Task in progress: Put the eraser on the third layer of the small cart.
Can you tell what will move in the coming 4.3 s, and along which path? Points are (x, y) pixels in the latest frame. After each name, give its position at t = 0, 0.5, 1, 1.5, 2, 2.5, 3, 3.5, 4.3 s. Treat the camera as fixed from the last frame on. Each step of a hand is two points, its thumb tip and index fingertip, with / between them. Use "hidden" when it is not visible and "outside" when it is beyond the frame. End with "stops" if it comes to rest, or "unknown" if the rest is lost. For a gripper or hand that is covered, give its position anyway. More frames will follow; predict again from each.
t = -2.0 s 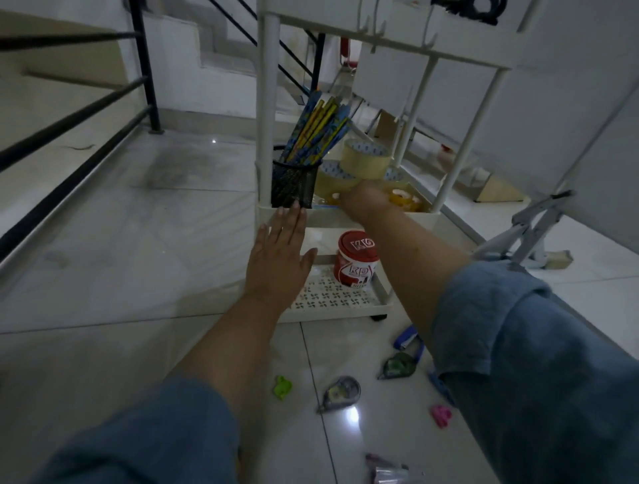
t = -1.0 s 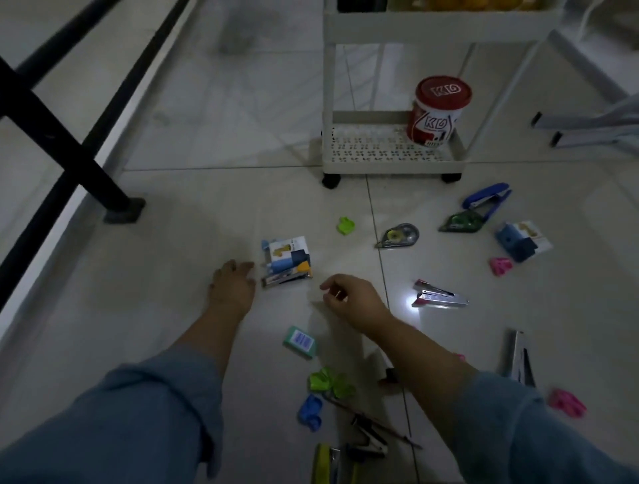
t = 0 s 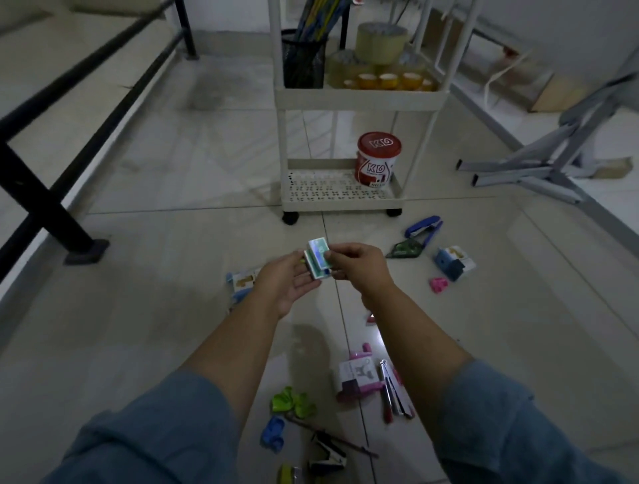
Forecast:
green and blue eraser: (313, 264) (331, 254) (343, 245) (342, 162) (372, 75) (376, 61) (379, 67) (378, 70) (374, 68)
green eraser with barcode label: (321, 255) (336, 250) (347, 242) (346, 165) (378, 86) (379, 70) (382, 76) (382, 76) (377, 70)
left hand: (306, 253)/(317, 255) (335, 247)/(332, 249) (347, 244)/(344, 244) (347, 169)/(346, 164) (384, 98)/(371, 96) (380, 83)/(373, 72) (384, 87)/(372, 74) (387, 88)/(375, 76) (384, 71)/(374, 62)
right hand: (327, 255)/(325, 248) (339, 277)/(333, 223) (341, 261)/(344, 222) (359, 165)/(354, 158) (392, 77)/(388, 85) (440, 104)/(450, 107) (433, 107)/(442, 107) (437, 111)/(448, 111) (399, 87)/(393, 84)

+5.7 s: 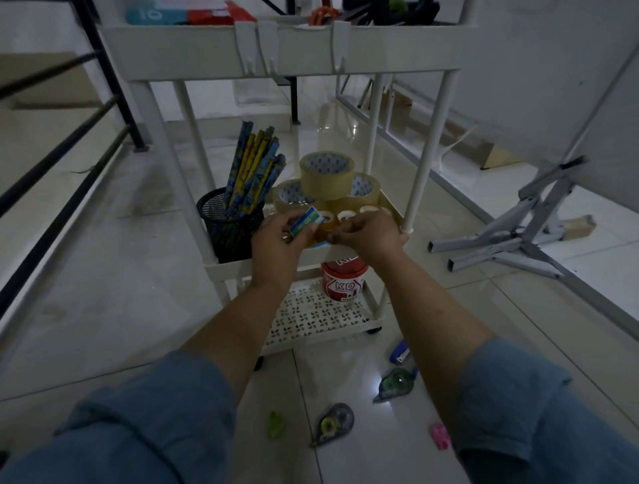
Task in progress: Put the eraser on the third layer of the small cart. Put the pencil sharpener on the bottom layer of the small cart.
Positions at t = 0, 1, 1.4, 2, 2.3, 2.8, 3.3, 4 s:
green and blue eraser: (305, 221) (321, 233) (319, 236) stops
green eraser with barcode label: (309, 224) (324, 237) hidden hidden hidden hidden hidden hidden
blue and white pencil sharpener: hidden hidden hidden outside outside outside outside (232, 427)
left hand: (310, 219)/(304, 208) (332, 235)/(324, 219) (330, 234)/(325, 232) (319, 257)/(312, 239) (319, 292)/(310, 254) (291, 449)/(279, 414) outside (196, 427)/(217, 419)
right hand: (328, 231)/(333, 234) (364, 204)/(355, 227) (359, 209)/(343, 240) (339, 217)/(329, 233) (338, 279)/(340, 256) (338, 463)/(333, 443) outside/(209, 473) (246, 432)/(241, 418)

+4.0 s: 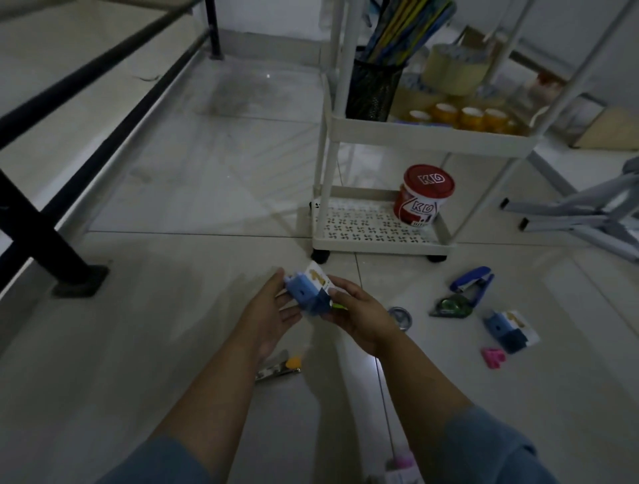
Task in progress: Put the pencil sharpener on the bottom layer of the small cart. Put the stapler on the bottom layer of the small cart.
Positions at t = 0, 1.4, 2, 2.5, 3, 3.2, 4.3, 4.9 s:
blue and white pencil sharpener: (310, 288) (425, 229) (432, 225) (443, 227) stops
blue and white pencil sharpener: (511, 330) (511, 330) (511, 330) (495, 324) (438, 251) (424, 218) (421, 228) (421, 228)
pink and white pencil sharpener: (401, 471) (401, 471) (401, 471) (401, 471) (401, 471) (401, 471) (401, 471) (417, 483)
left hand: (288, 271)/(301, 277) (393, 256)/(372, 235) (395, 257)/(372, 235) (417, 320)/(399, 294) (380, 262)/(369, 233) (371, 260)/(360, 231) (385, 283)/(373, 260) outside/(419, 446)
right hand: (328, 290)/(321, 281) (426, 235)/(431, 216) (424, 243)/(434, 222) (490, 326)/(503, 306) (426, 258)/(440, 241) (415, 229)/(428, 211) (424, 269)/(430, 250) (447, 367)/(446, 346)

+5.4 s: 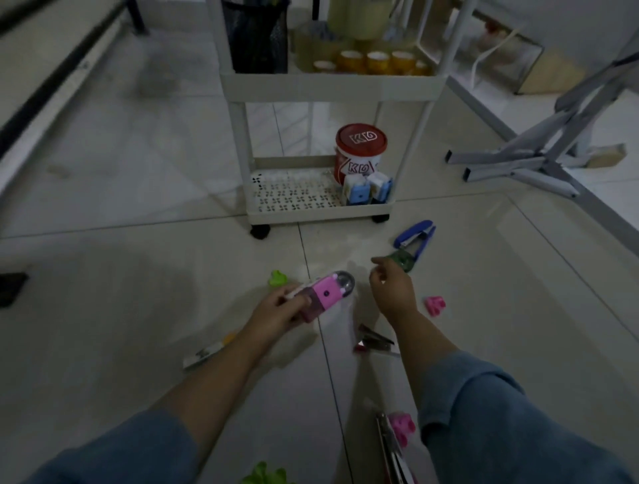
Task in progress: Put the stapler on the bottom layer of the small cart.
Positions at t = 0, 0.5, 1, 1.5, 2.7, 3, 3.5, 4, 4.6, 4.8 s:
pink and white pencil sharpener: (316, 296) (327, 192) (338, 187) (340, 192) stops
blue stapler: (416, 237) (416, 237) (416, 237) (416, 237) (376, 243) (291, 185) (266, 186) (259, 185) stops
left hand: (307, 299)/(310, 291) (334, 204)/(317, 194) (342, 206)/(326, 186) (352, 202)/(337, 184) (293, 228)/(268, 200) (257, 197)/(241, 180) (252, 192)/(252, 184) (253, 192)/(253, 181) (239, 254)/(226, 237) (226, 324)/(218, 307)
right hand: (376, 271)/(373, 261) (365, 273)/(364, 261) (361, 274)/(363, 261) (362, 274)/(364, 261) (394, 241)/(382, 230) (301, 168)/(286, 170) (262, 173)/(262, 188) (247, 174)/(250, 186) (266, 242)/(257, 241) (253, 305)/(247, 300)

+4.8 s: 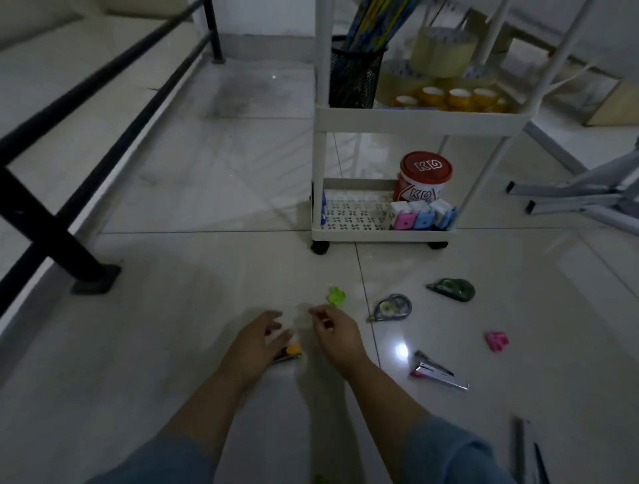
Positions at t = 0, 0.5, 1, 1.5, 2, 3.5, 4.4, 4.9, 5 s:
yellow and silver stapler: (287, 352) (298, 335) (354, 224) (334, 208) (330, 203) stops
pink and silver stapler: hidden hidden hidden hidden hidden (433, 367) (429, 369) (389, 261) (379, 243)
pink and silver stapler: hidden hidden hidden hidden hidden outside (391, 391) (304, 258) (317, 243)
left hand: (293, 332)/(284, 314) (300, 340)/(298, 335) (321, 242)/(303, 218) (314, 223)/(316, 215) (316, 225)/(315, 221) (416, 394)/(421, 375) (381, 391)/(395, 354) (311, 265)/(307, 262) (323, 251)/(317, 250)
right hand: (316, 317)/(310, 311) (310, 345)/(307, 335) (359, 224)/(355, 228) (334, 199)/(338, 214) (336, 196)/(334, 203) (445, 360)/(442, 357) (428, 376)/(432, 359) (382, 262)/(381, 272) (369, 240)/(371, 253)

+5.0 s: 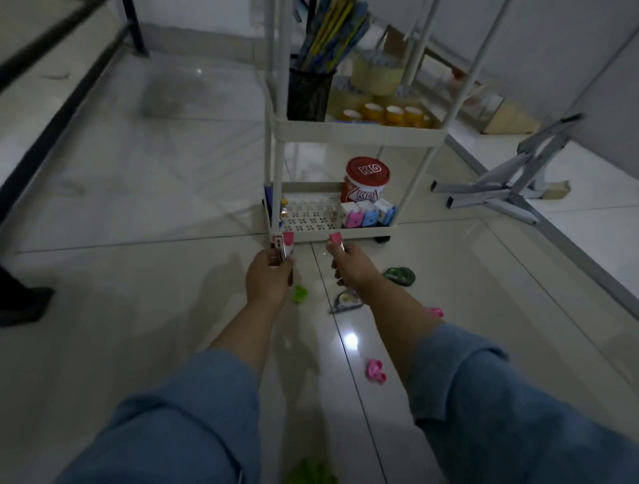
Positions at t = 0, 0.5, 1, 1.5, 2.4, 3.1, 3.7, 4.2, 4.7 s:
pink and silver stapler: (337, 242) (333, 222) (333, 235) (309, 203) (291, 201) stops
pink and silver stapler: (284, 247) (300, 237) (303, 247) (277, 245) (264, 252) (299, 249) (317, 202) (300, 203) (299, 202)
left hand: (289, 254)/(281, 253) (305, 235)/(295, 237) (306, 242)/(307, 251) (279, 241)/(276, 248) (266, 250)/(262, 252) (298, 248)/(294, 241) (305, 213)/(300, 208) (314, 239)/(300, 218) (306, 240)/(298, 216)
right hand: (329, 241)/(331, 252) (321, 211)/(327, 213) (329, 229)/(336, 228) (303, 204)/(314, 197) (293, 204)/(295, 202) (301, 209)/(293, 207) (327, 209)/(326, 204) (302, 203)/(307, 205) (302, 197)/(299, 202)

